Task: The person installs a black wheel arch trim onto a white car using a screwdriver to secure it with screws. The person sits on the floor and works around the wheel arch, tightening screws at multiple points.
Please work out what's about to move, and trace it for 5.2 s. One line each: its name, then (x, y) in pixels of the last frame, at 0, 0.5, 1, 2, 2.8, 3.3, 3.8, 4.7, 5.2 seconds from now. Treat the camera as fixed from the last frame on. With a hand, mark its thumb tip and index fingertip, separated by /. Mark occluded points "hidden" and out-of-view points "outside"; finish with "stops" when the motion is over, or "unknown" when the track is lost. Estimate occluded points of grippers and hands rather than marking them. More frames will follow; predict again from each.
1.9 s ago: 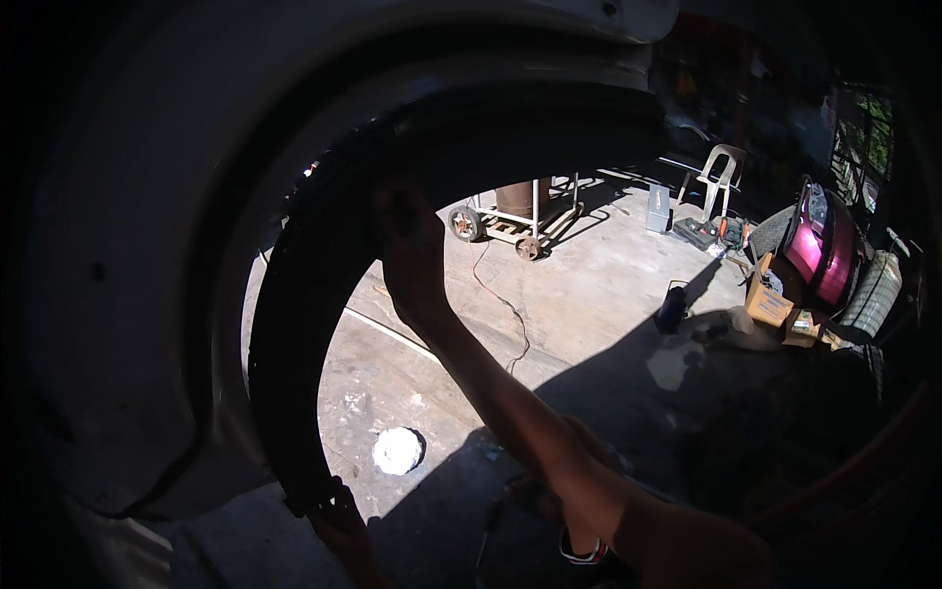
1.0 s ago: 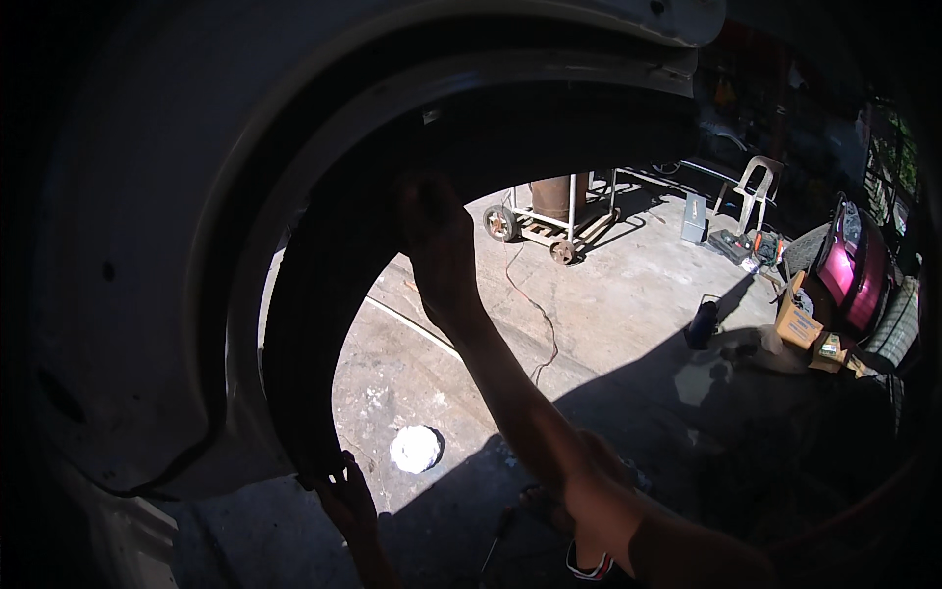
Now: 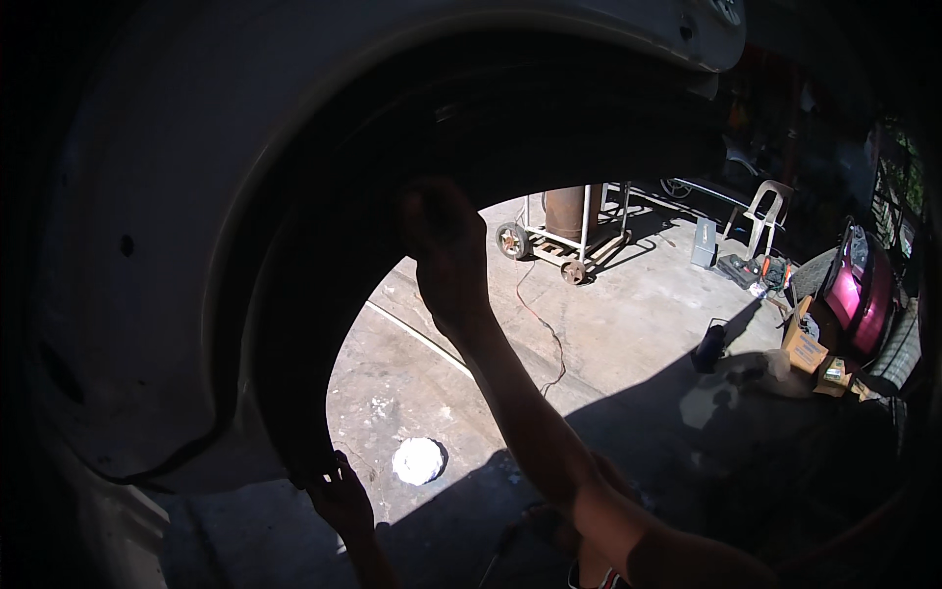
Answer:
black wheel arch trim: (386, 199) (335, 234) (341, 259) (328, 270) (312, 322) (305, 319) (309, 311) (320, 223) (385, 162)
left hand: (308, 476)/(305, 459) (287, 464)/(310, 432) (328, 461)/(354, 442) (294, 450)/(300, 419) (296, 445)/(294, 434) (286, 452)/(292, 432) (281, 449)/(297, 417) (309, 444)/(302, 427) (322, 429)/(314, 413)
right hand: (402, 200)/(392, 197) (424, 189)/(419, 173) (431, 209)/(445, 158) (459, 164)/(448, 145) unknown

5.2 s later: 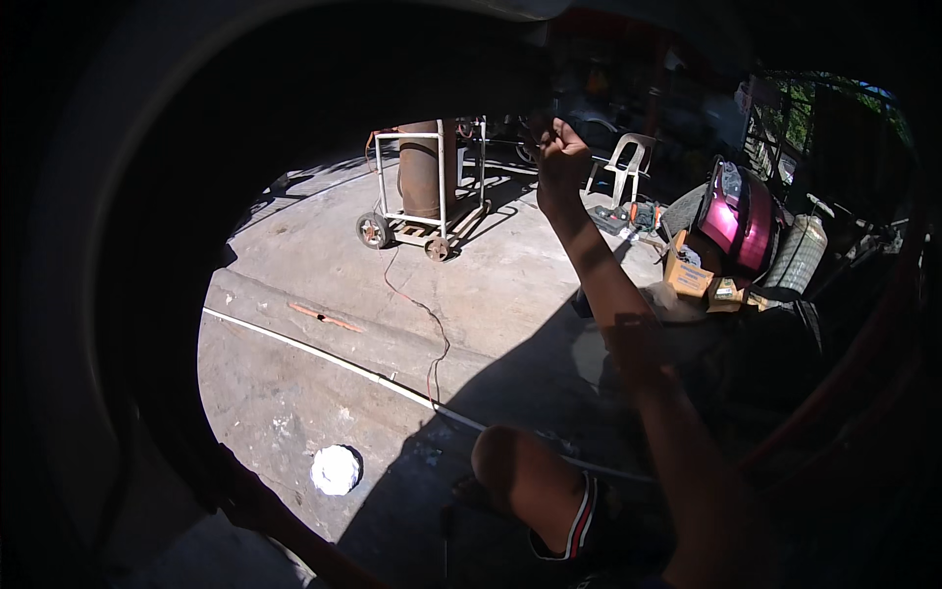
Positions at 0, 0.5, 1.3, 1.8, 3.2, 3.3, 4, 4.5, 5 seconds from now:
black wheel arch trim: (228, 162) (204, 280) (198, 321) (197, 322) (198, 333) (196, 340) (179, 353) (177, 357) (196, 318)
left hand: (229, 465)/(216, 451) (242, 464)/(222, 455) (235, 481)/(224, 455) (233, 483)/(221, 456) (239, 486)/(221, 465) (239, 479)/(223, 462) (229, 476)/(215, 458) (229, 481)/(213, 458) (258, 444)/(234, 440)
right hand: (540, 123)/(535, 122) (281, 451)/(263, 437) (220, 503)/(202, 499) (223, 501)/(208, 495) (225, 476)/(212, 480) (227, 473)/(214, 476) (220, 488)/(207, 489) stops

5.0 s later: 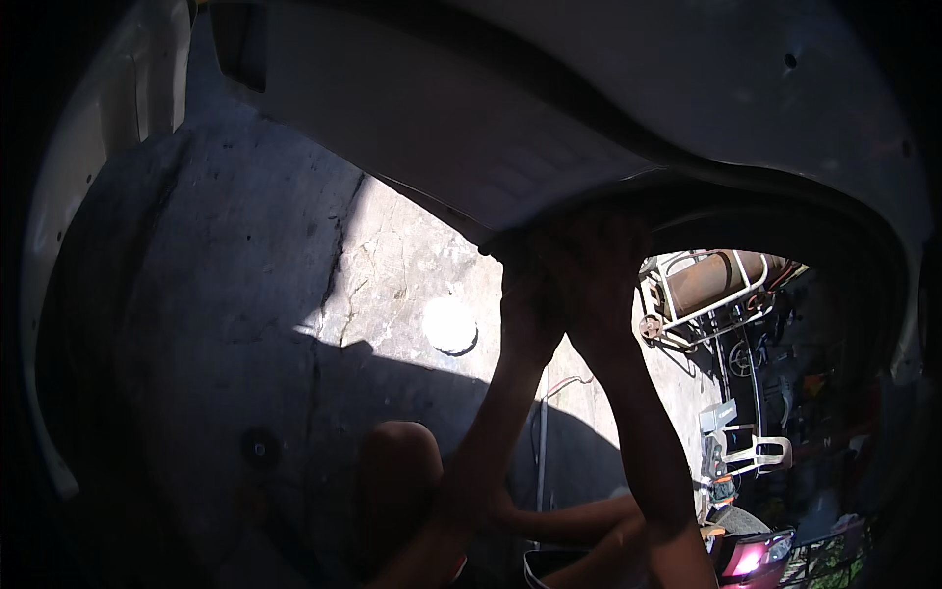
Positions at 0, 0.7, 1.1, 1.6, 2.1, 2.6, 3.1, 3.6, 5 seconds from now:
black wheel arch trim: (743, 224) (740, 234) (739, 230) (734, 227) (735, 223) (651, 210) (580, 194) (702, 211) (711, 207)
long screwdriver with dark handle: hidden hidden hidden hidden hidden hidden (437, 470) (649, 423) (588, 348)
left hand: (560, 277)/(538, 240) (523, 270)/(539, 241) (559, 272)/(542, 243) (540, 262)/(543, 237) (527, 263)/(542, 234) (510, 249)/(535, 218) (531, 243)/(559, 207) (500, 252)/(530, 218) (507, 251)/(518, 217)
right hand: (541, 259)/(541, 233) (548, 270)/(542, 253) (543, 256)/(553, 235) (531, 256)/(552, 231) (528, 264)/(543, 241) (538, 392)/(547, 384) (448, 480)/(448, 471) (650, 459)/(665, 439) (599, 391)/(617, 364)

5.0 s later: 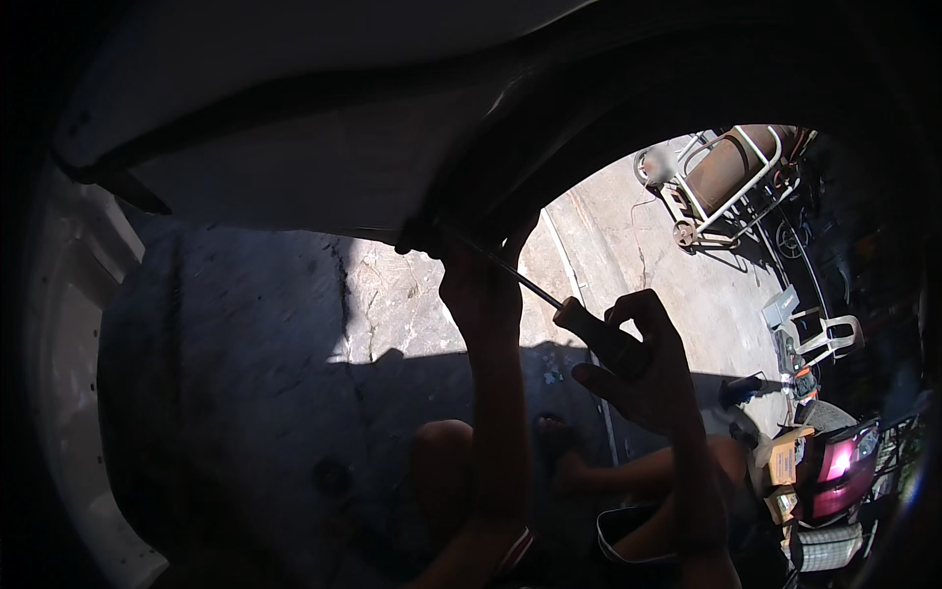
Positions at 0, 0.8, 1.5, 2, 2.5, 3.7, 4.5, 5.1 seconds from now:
black wheel arch trim: (655, 96) (650, 103) (669, 111) (668, 110) (663, 106) (655, 108) (651, 92) (782, 90)
long screwdriver with dark handle: (559, 306) (549, 311) (564, 305) (561, 308) (557, 306) (548, 308) (540, 307) (526, 290)
small screw: (437, 224) (439, 216) (456, 221) (456, 221) (449, 221) (442, 220) hidden hidden
left hand: (444, 236)/(447, 196) (511, 230)/(460, 202) (470, 235)/(467, 201) (526, 231)/(461, 204) (519, 230)/(475, 208) (510, 240)/(462, 213) (610, 256)/(588, 219) (825, 389)/(833, 359)
right hand: (586, 350)/(599, 315) (575, 340)/(595, 326) (589, 343)/(599, 321) (578, 358)/(591, 326) (588, 354)/(602, 320) (581, 361)/(580, 329) (578, 350)/(581, 340) (598, 314)/(570, 333)

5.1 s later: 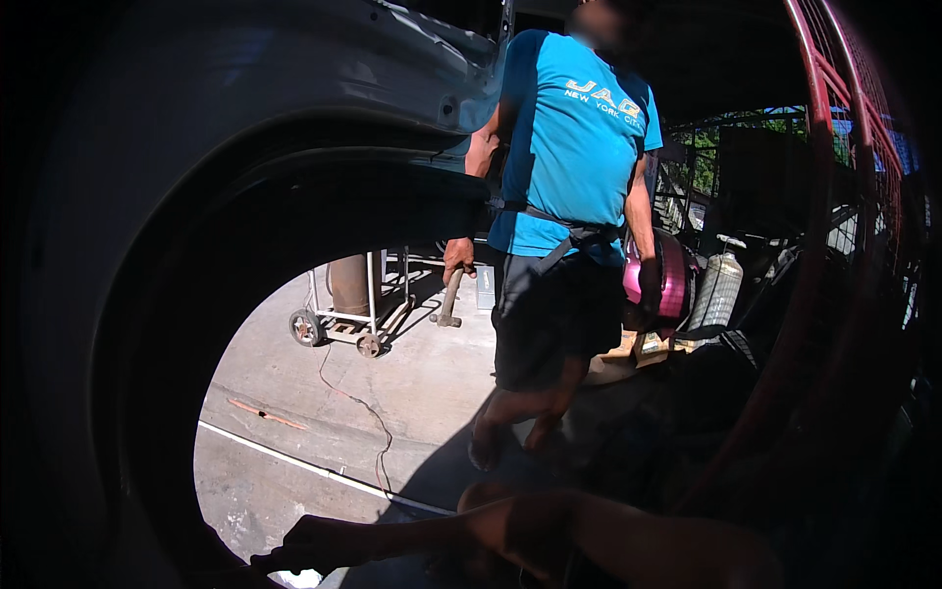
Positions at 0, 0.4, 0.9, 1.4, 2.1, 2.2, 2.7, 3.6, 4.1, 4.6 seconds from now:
black wheel arch trim: (243, 250) (260, 261) (250, 268) (239, 280) (244, 275) (245, 274) (147, 372) (156, 419) stops
long screwdriver with dark handle: (256, 564) (255, 556) (255, 559) (256, 562) (253, 568) (253, 568) (258, 574) (252, 566) (222, 575) (251, 584)
left hand: (474, 372)/(459, 346) (502, 360)/(492, 337) (500, 360)/(495, 339) (479, 364)/(477, 346) (400, 394)/(403, 378) (378, 404)/(382, 387) (222, 540)/(213, 525) outside/(214, 582) outside/(210, 578) outside
right hand: (295, 536)/(308, 554) (300, 536)/(312, 552) (302, 539)/(315, 551) (287, 557)/(301, 564) (278, 568)/(300, 575) (280, 569)/(301, 575) (300, 562)/(304, 567) (274, 569)/(267, 565) (278, 584)/(265, 572) outside/(273, 583)

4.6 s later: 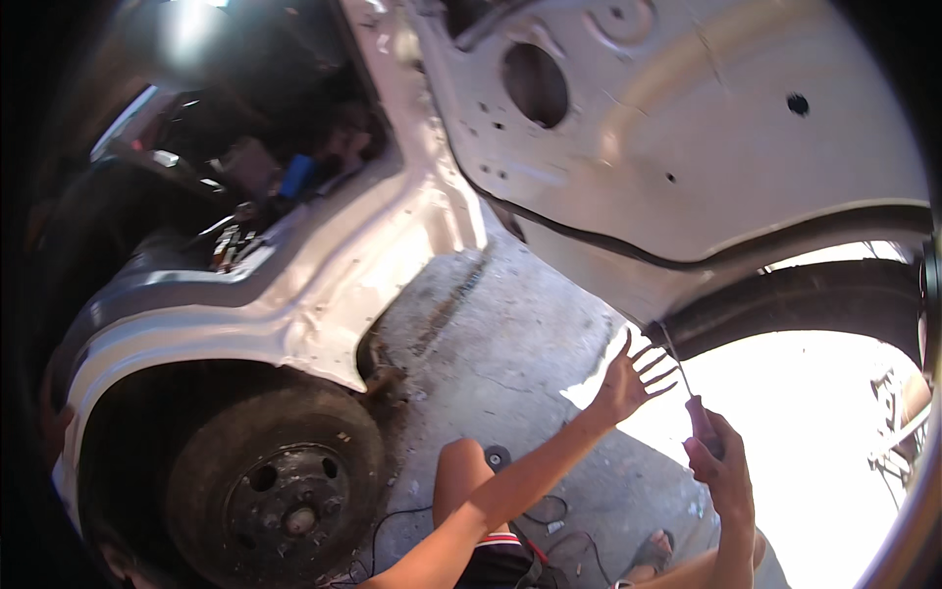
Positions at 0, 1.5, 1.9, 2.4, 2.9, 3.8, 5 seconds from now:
black wheel arch trim: (839, 297) (815, 296) (826, 301) (829, 296) (828, 299) (836, 304) (812, 316)
long screwdriver with dark handle: (690, 395) (711, 415) (714, 414) (703, 412) (702, 414) (690, 400) (680, 412)
left hand: (629, 336)/(661, 342) (666, 324)/(694, 311) (668, 325)/(697, 315) (667, 326)/(692, 315) (664, 324)/(693, 310) (671, 323)/(694, 314) (664, 344)/(676, 330)
right hand: (687, 436)/(692, 414) (702, 460)/(717, 450) (706, 464)/(718, 449) (695, 460)/(701, 434) (694, 461)/(714, 430) (683, 459)/(695, 417) (677, 464)/(684, 415)

